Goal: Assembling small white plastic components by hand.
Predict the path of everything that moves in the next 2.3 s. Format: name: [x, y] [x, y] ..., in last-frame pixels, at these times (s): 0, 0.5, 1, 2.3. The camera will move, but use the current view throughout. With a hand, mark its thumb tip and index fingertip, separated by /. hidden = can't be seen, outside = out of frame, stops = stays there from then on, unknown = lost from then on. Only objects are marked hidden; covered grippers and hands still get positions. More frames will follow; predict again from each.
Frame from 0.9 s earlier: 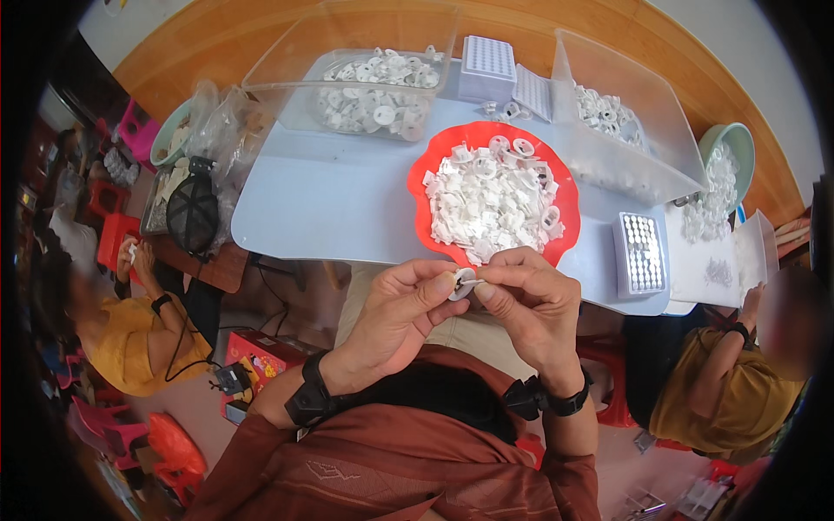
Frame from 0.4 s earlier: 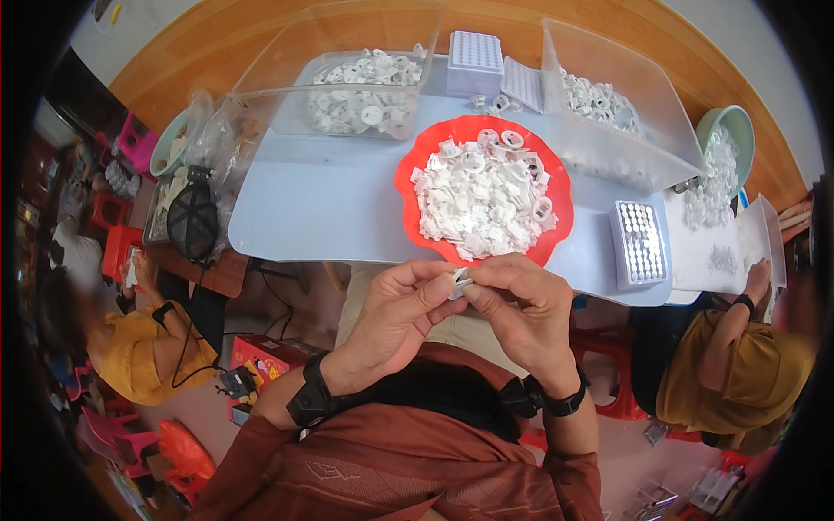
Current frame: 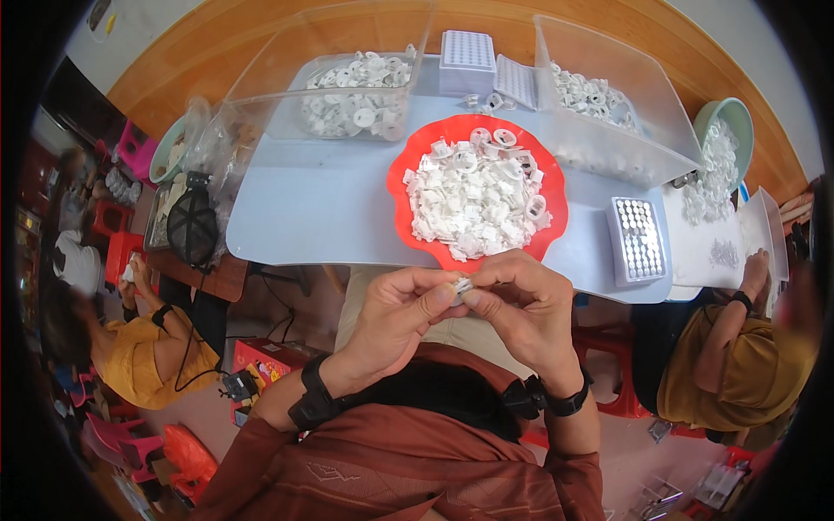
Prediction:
left hand: [441, 290]/[460, 278] [456, 297]/[472, 281] [357, 92]/[353, 79] [368, 193]/[355, 160]
right hand: [468, 297]/[473, 282] [483, 303]/[487, 290] [535, 328]/[540, 321] [538, 339]/[542, 327]

